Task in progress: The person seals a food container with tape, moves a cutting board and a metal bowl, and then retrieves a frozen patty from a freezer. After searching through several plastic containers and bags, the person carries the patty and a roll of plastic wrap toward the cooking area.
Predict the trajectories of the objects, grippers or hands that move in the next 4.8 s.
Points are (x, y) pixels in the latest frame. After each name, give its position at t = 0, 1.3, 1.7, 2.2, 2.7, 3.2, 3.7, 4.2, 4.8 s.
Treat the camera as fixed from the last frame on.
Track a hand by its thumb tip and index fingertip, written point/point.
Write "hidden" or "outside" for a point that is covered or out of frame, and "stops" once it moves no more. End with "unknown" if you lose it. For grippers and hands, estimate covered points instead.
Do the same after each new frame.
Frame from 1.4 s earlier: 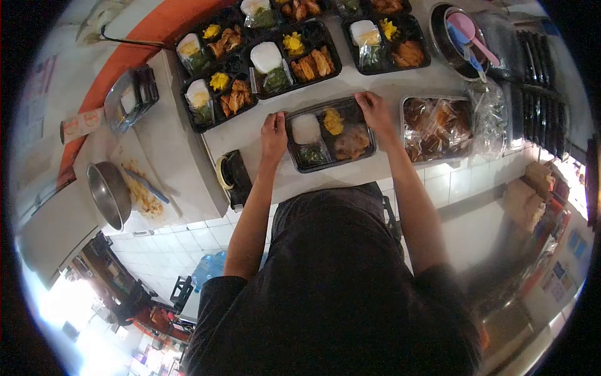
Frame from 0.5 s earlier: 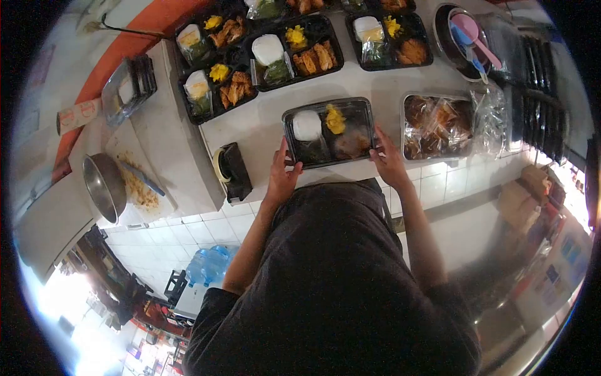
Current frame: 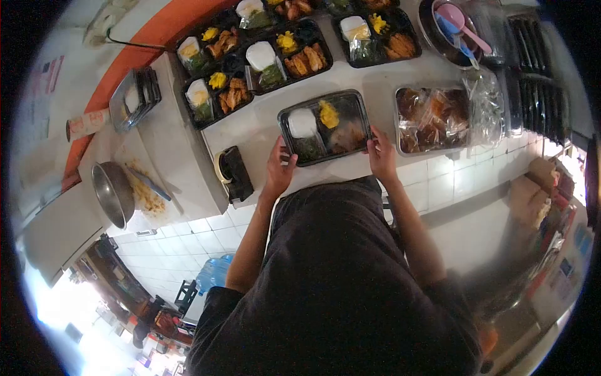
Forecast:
black meal tray with food: (325, 128) (325, 139) (326, 142) (324, 146) (322, 149) (312, 153) stops
clear plastic lid: (325, 127) (325, 138) (326, 141) (324, 145) (322, 148) (312, 152) stops
fried chicken piece: (346, 137) (346, 142) (347, 144) (343, 152) (340, 154) (332, 161) stops
left hand: (297, 158)/(280, 133) (316, 116)/(313, 104) (340, 107)/(335, 99) (342, 110)/(336, 110) (343, 108)/(342, 110) (346, 111)/(345, 110) (344, 109)/(344, 104) (346, 109)/(345, 104) (313, 105)/(309, 99)
right hand: (369, 140)/(370, 124) (368, 137)/(364, 125) (369, 140)/(365, 127) (365, 147)/(362, 135) (364, 149)/(362, 139) (347, 124)/(347, 125) (350, 120)/(349, 122) (353, 115)/(352, 119) (350, 115)/(350, 112)

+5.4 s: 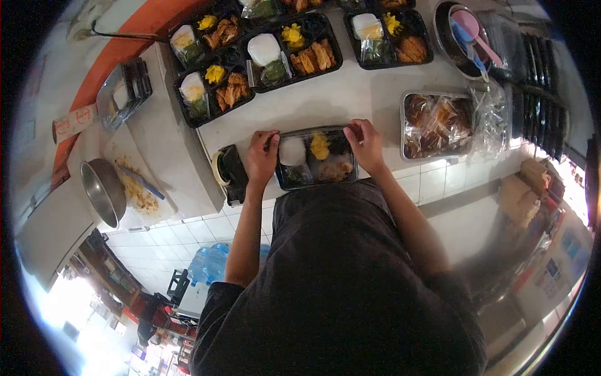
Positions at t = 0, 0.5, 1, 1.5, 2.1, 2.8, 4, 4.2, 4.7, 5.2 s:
left hand: (277, 134)/(277, 130) (277, 132)/(278, 129) (275, 135)/(276, 129) (283, 167)/(267, 150) (283, 158)/(268, 141) (281, 130)/(281, 128) (351, 128)/(347, 126) (348, 131)/(342, 129) (348, 128)/(342, 126) (335, 131)/(331, 129)
right hand: (350, 125)/(352, 122) (349, 125)/(348, 119) (350, 131)/(350, 120) (356, 176)/(360, 162) (360, 173)/(366, 148) (361, 169)/(362, 136) (359, 177)/(357, 141) (355, 177)/(352, 143) (353, 178)/(351, 143) (352, 172)/(351, 142)

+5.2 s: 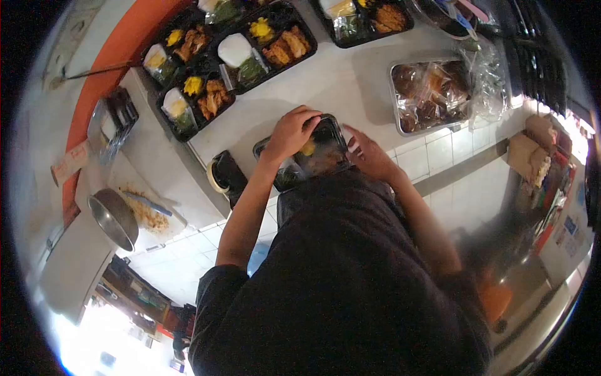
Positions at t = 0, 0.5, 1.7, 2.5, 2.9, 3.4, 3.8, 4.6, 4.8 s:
black meal tray with food: (304, 154) (304, 156) (302, 162) (296, 146) (283, 205) (306, 155) (304, 156) (308, 153) (308, 152)
clear plastic lid: (304, 153) (304, 155) (302, 161) (295, 145) (283, 204) (305, 154) (304, 155) (308, 152) (307, 151)
fried chicken piece: (325, 160) (325, 164) (323, 167) (324, 158) (322, 211) (329, 160) (327, 162) (332, 159) (332, 159)
left hand: (322, 119)/(318, 117) (271, 133)/(270, 129) (280, 131)/(277, 132) (256, 158)/(242, 144) (241, 215)/(226, 188) (270, 156)/(259, 151) (270, 159)/(256, 138) (284, 184)/(265, 165) (283, 181)/(263, 161)
right hand: (348, 157)/(342, 127) (342, 122)/(338, 117) (294, 125)/(297, 122) (331, 144)/(339, 111) (320, 189)/(317, 148) (324, 128)/(334, 105) (328, 122)/(321, 100) (354, 159)/(353, 136) (355, 159)/(353, 136)

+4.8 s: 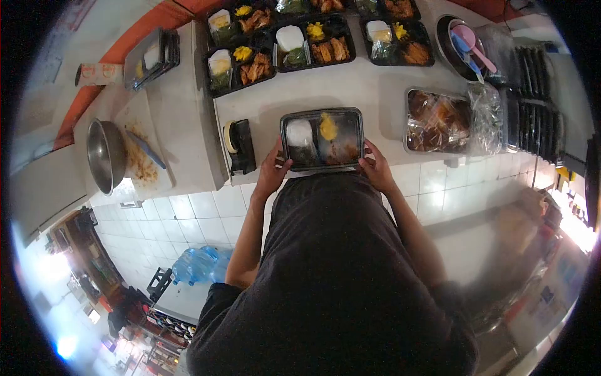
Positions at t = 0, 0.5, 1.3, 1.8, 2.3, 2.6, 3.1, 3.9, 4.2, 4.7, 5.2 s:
black meal tray with food: (322, 139) (324, 132) (323, 135) (324, 134) (325, 139) (325, 139) (326, 136) (335, 128) (336, 122) stops
clear plastic lid: (322, 138) (324, 131) (323, 134) (324, 133) (325, 138) (325, 138) (326, 135) (336, 127) (336, 121) stops
fried chicken piece: (342, 151) (343, 144) (343, 146) (343, 146) (345, 152) (345, 153) (346, 146) (355, 133) (356, 121) (359, 115) (357, 115)
left hand: (291, 159)/(280, 134) (293, 139)/(282, 108) (288, 120)/(288, 108) (295, 131)/(282, 111) (297, 151)/(280, 129) (298, 151)/(280, 128) (300, 149)/(283, 125) (316, 116)/(307, 103) (312, 115)/(306, 105) (335, 83)/(335, 79) (341, 78)/(336, 82)
right hand: (361, 158)/(365, 138) (363, 143)/(369, 109) (357, 115)/(356, 104) (362, 125)/(366, 105) (364, 152)/(370, 118) (364, 163)/(370, 128) (366, 158)/(370, 139) (375, 128)/(373, 119) (373, 107)/(372, 104) (372, 101)/(371, 99) (370, 101)/(369, 100)

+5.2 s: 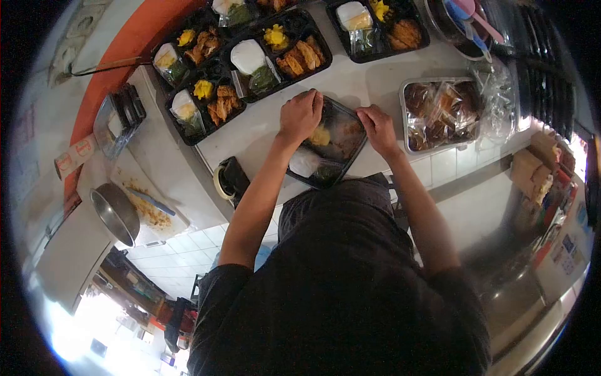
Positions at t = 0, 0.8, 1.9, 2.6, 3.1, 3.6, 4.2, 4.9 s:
left hand: (320, 94)/(316, 97) (310, 109)/(310, 99) (321, 95)/(324, 99) (320, 91)/(321, 97) (315, 84)/(315, 92) (300, 93)/(301, 92) (295, 111)/(293, 112) (286, 172)/(288, 167)
right hand: (360, 112)/(359, 109) (366, 111)/(370, 116) (362, 110)/(365, 115) (358, 109)/(361, 113) (359, 101)/(362, 104) (369, 100)/(366, 107) (374, 116)/(369, 117) (347, 181)/(347, 168)

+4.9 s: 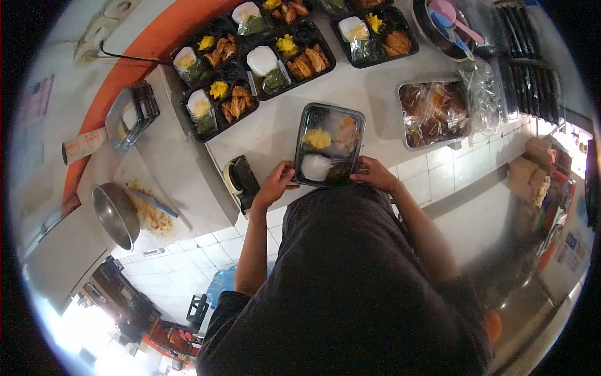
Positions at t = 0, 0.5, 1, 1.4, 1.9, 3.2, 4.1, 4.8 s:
clear plastic lid: (330, 144) (330, 145) (332, 146) (331, 145) (333, 144) (324, 150) (312, 162) (245, 165)
fried chicken piece: (347, 133) (348, 139) (355, 145) (353, 141) (362, 138) (319, 130) (319, 130) (321, 121)
left hand: (293, 168)/(295, 165) (294, 151)/(292, 136) (315, 116)/(305, 104) (316, 112)/(307, 118) (288, 112)/(288, 105) (281, 126)/(281, 127) (250, 152)/(259, 147) (182, 165)/(193, 158)
right hand: (351, 175)/(351, 165) (348, 181)/(351, 170) (345, 177)/(354, 157) (349, 180)/(355, 157) (367, 185)/(360, 148) (352, 123)/(349, 120) (366, 126)/(364, 125) (329, 127)/(325, 106)

